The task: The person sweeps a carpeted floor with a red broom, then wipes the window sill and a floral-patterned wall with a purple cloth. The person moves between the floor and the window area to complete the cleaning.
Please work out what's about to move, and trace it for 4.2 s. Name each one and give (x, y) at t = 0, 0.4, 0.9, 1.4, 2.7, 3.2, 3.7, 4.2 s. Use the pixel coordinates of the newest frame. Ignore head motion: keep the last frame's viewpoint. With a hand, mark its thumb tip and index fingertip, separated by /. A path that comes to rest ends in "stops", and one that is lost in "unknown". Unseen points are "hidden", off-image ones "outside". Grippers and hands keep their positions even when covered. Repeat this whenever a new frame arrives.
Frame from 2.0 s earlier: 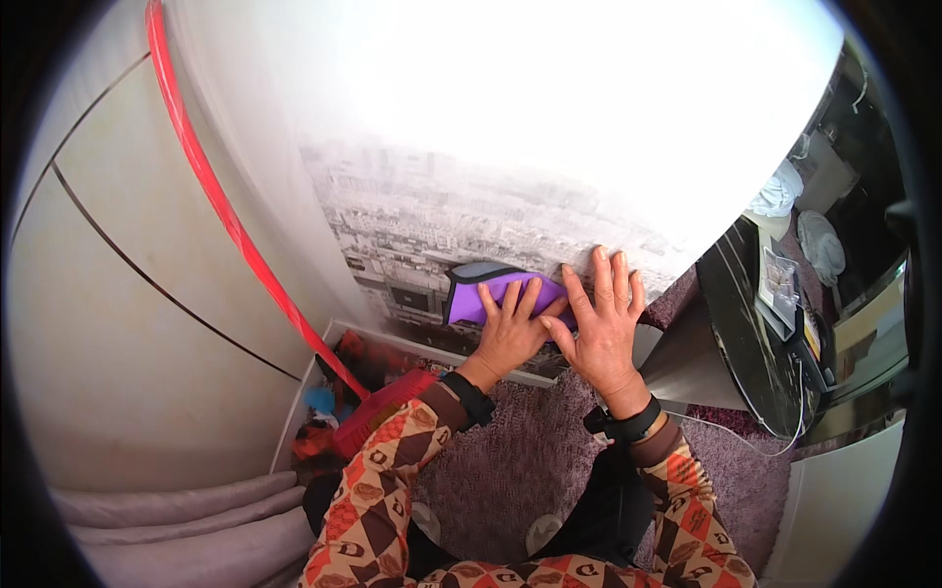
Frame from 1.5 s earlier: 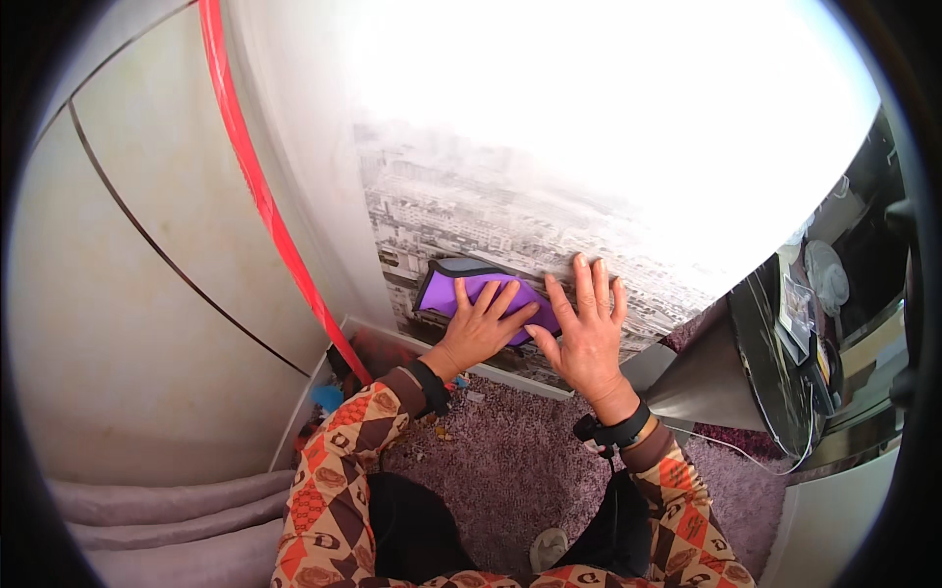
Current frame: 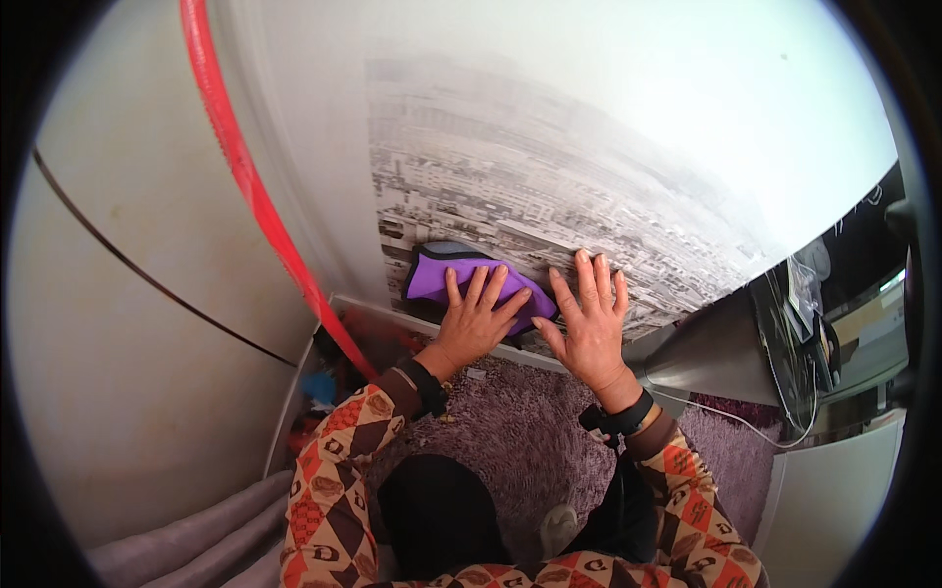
purple cloth with black trim: (477, 287) (525, 286) (601, 201) (705, 11) hidden hidden hidden hidden
left hand: (515, 314)/(527, 286) (564, 319)/(586, 293) (653, 248)/(679, 212) (770, 92)/(778, 50) unknown
right hand: (540, 317)/(554, 271) (582, 316)/(606, 270) (660, 256)/(693, 190) (807, 73)/(800, 26) unknown

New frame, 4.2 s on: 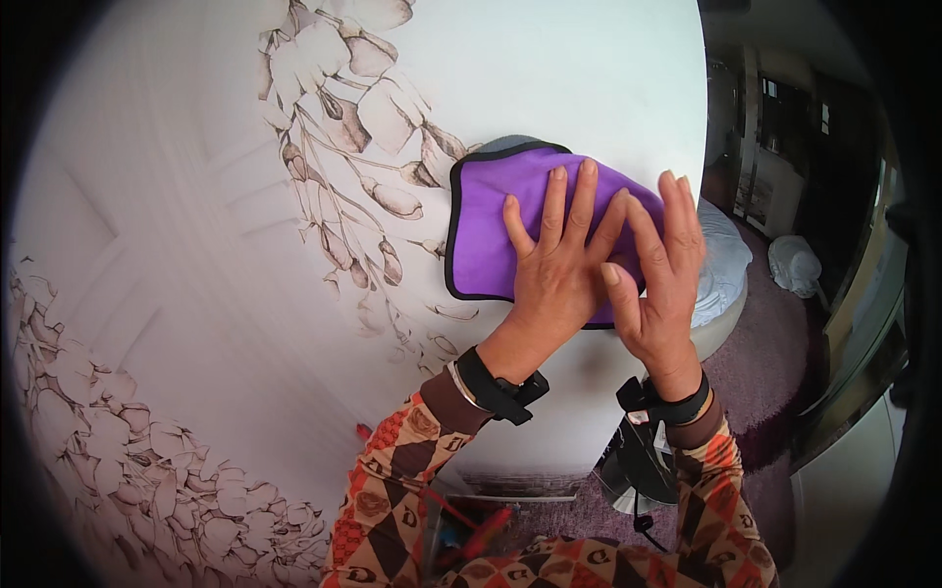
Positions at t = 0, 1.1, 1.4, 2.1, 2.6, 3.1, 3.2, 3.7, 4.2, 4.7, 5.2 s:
purple cloth with black trim: (548, 235) (477, 250) (427, 240) (307, 274) (248, 321) (233, 335) (209, 330) (180, 365) (164, 397) (163, 459) (178, 499)
left hand: (617, 246)/(621, 195) (390, 265)/(353, 227) (364, 264)/(324, 228) (281, 314)/(240, 284) (220, 349)/(186, 326) (224, 405)/(191, 380) (206, 404)/(170, 381) (190, 447)/(151, 434) (169, 475)/(132, 464) (184, 530)/(148, 529) (198, 531)/(167, 539)
right hand: (610, 259)/(634, 195) (444, 259)/(447, 195) (399, 257)/(392, 186) (288, 290)/(273, 245) (223, 331)/(218, 288) (206, 376)/(198, 316) (182, 371)/(174, 306) (163, 417)/(142, 352) (152, 451)/(118, 392) (160, 506)/(120, 465) (184, 519)/(140, 499)

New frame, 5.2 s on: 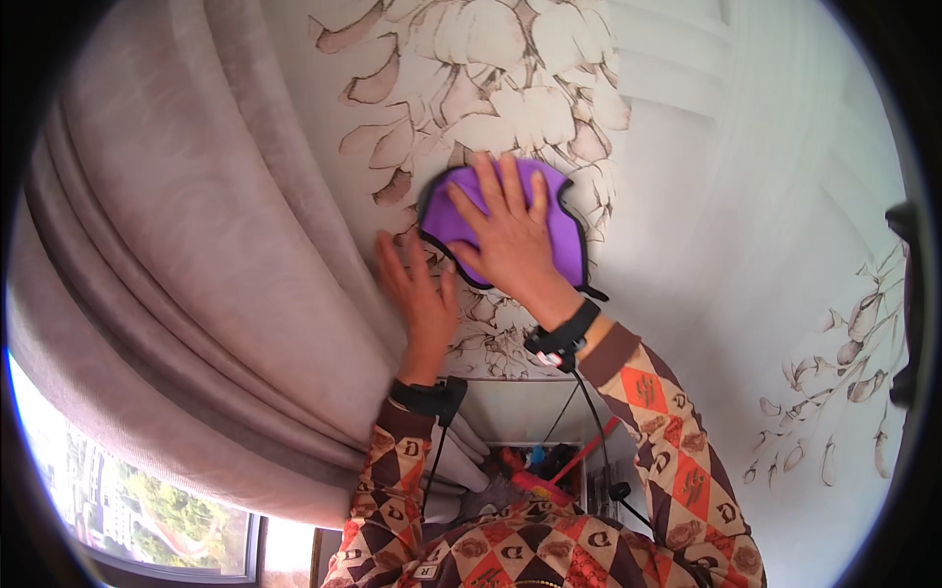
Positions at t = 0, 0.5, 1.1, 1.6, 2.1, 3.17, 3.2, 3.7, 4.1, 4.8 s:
purple cloth with black trim: (503, 225) (516, 226) (562, 228) (621, 247) (641, 245) (507, 256) (503, 256) (480, 260) (514, 256) (619, 267)
left hand: (468, 257)/(433, 224) (520, 251)/(493, 209) (601, 243)/(557, 187) (647, 264)/(637, 207) (664, 269)/(676, 213) (484, 276)/(461, 240) (474, 275)/(453, 242) (441, 288)/(415, 264) (476, 295)/(447, 271) (553, 313)/(522, 282)
right hand: (476, 238)/(470, 178) (495, 244)/(477, 204) (633, 261)/(645, 226) (695, 250)/(717, 223) (700, 249)/(725, 220) (502, 280)/(507, 232) (491, 277)/(498, 228) (462, 282)/(444, 237) (501, 281)/(488, 236) (602, 277)/(637, 236)

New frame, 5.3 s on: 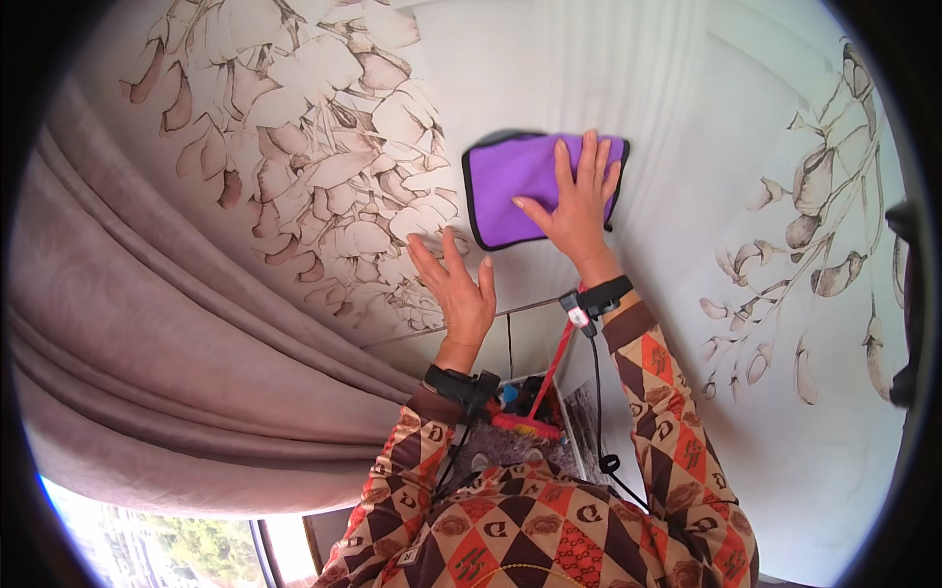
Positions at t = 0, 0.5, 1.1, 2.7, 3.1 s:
purple cloth with black trim: (543, 188) (539, 168) (477, 249) (337, 492) (277, 586)
left hand: (484, 260)/(443, 229) (492, 244)/(450, 214) (426, 285)/(386, 268) (337, 501)/(325, 494) outside
right hand: (514, 200)/(556, 144) (504, 187)/(551, 127) (458, 263)/(473, 219) (339, 479)/(325, 477) (278, 575)/(263, 568)

